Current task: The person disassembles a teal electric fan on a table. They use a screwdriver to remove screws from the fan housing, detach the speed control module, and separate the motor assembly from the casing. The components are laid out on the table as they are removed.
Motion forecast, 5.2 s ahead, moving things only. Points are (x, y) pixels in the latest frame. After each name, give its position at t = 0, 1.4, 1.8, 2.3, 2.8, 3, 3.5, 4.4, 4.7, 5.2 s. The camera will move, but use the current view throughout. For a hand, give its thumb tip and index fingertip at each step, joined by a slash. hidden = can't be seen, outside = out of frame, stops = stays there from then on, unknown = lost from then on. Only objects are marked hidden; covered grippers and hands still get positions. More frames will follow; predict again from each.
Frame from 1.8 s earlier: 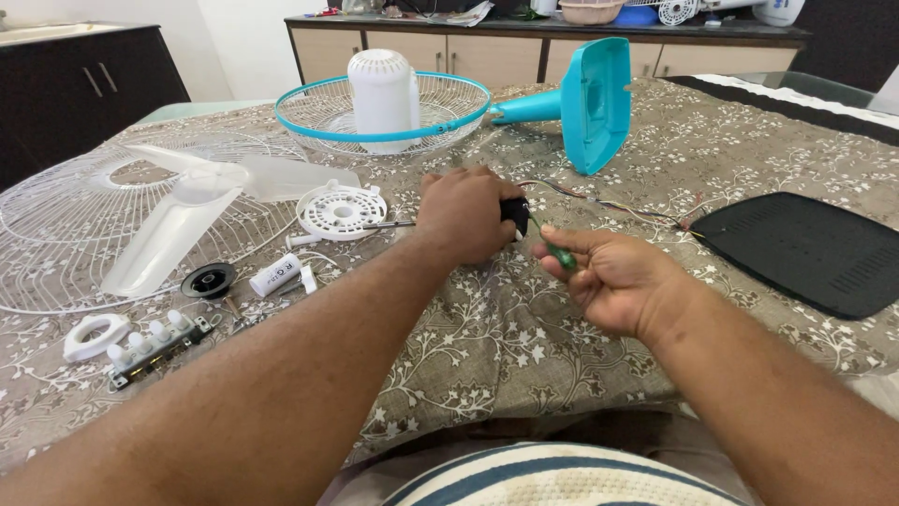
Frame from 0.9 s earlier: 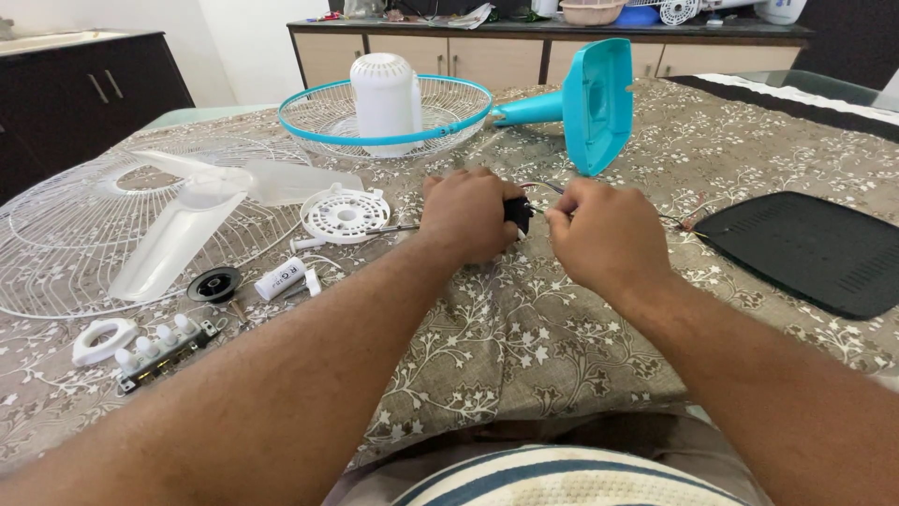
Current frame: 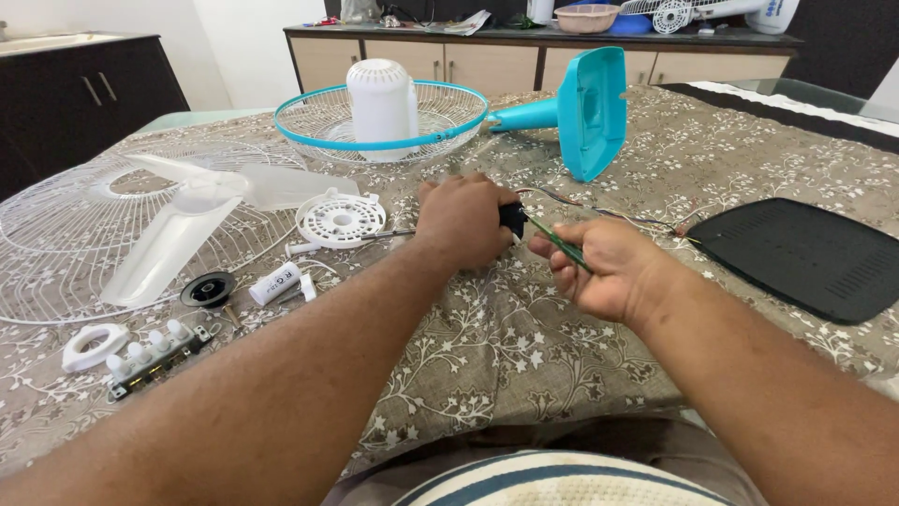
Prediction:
green-handled screwdriver: (559, 243) (552, 221) (545, 221) (541, 225) (537, 224) (532, 223) (528, 219) (529, 233) (542, 245) (545, 247)
right hand: (561, 229)/(545, 234) (548, 228)/(556, 225) (541, 230)/(552, 220) (540, 243)/(541, 232) (544, 226)/(565, 244) (537, 226)/(552, 226) (534, 227)/(551, 227) (531, 239)/(525, 250) (545, 231)/(529, 244) (548, 232)/(530, 242)

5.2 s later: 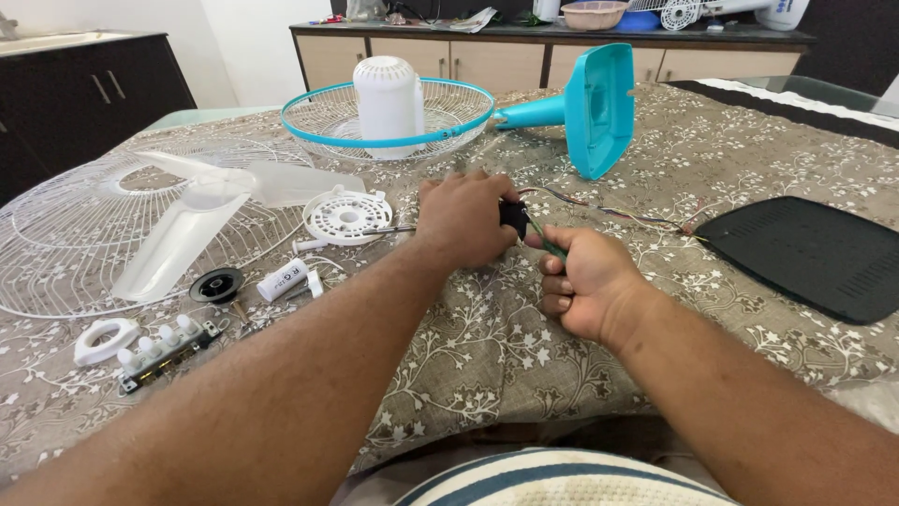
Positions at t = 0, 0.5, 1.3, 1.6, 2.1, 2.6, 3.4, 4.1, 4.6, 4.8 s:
green-handled screwdriver: (551, 246) (551, 233) (539, 217) (552, 226) (552, 236) (554, 236) (535, 277) (537, 270) stops
left hand: (508, 238)/(508, 200) (508, 239)/(512, 201) (509, 239)/(517, 198) (506, 241)/(514, 197) (499, 263)/(505, 196) (493, 254)/(492, 178) (488, 269)/(460, 167) (477, 273)/(465, 176) (482, 269)/(457, 180) (483, 268)/(447, 177)
right hand: (553, 231)/(536, 241) (552, 220)/(533, 232) (543, 228)/(548, 227) (546, 232)/(550, 211) (554, 220)/(536, 239) (543, 244)/(557, 242) (530, 261)/(520, 285) (537, 252)/(521, 268) stops

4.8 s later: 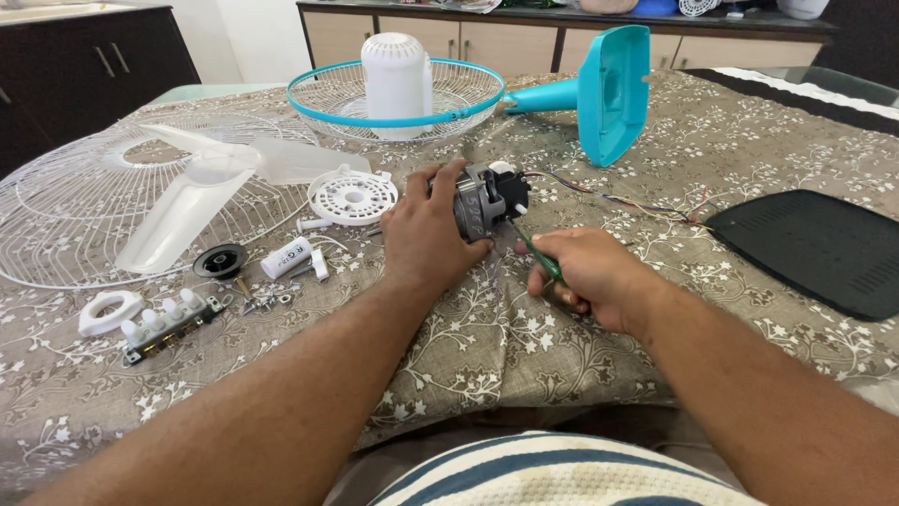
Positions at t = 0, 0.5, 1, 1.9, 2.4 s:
green-handled screwdriver: (539, 254) (534, 241) (535, 251) (536, 249) (529, 222)
right hand: (541, 238)/(522, 251) (536, 229)/(514, 237) (540, 237)/(516, 245) (540, 235)/(515, 244) (525, 229)/(527, 217)

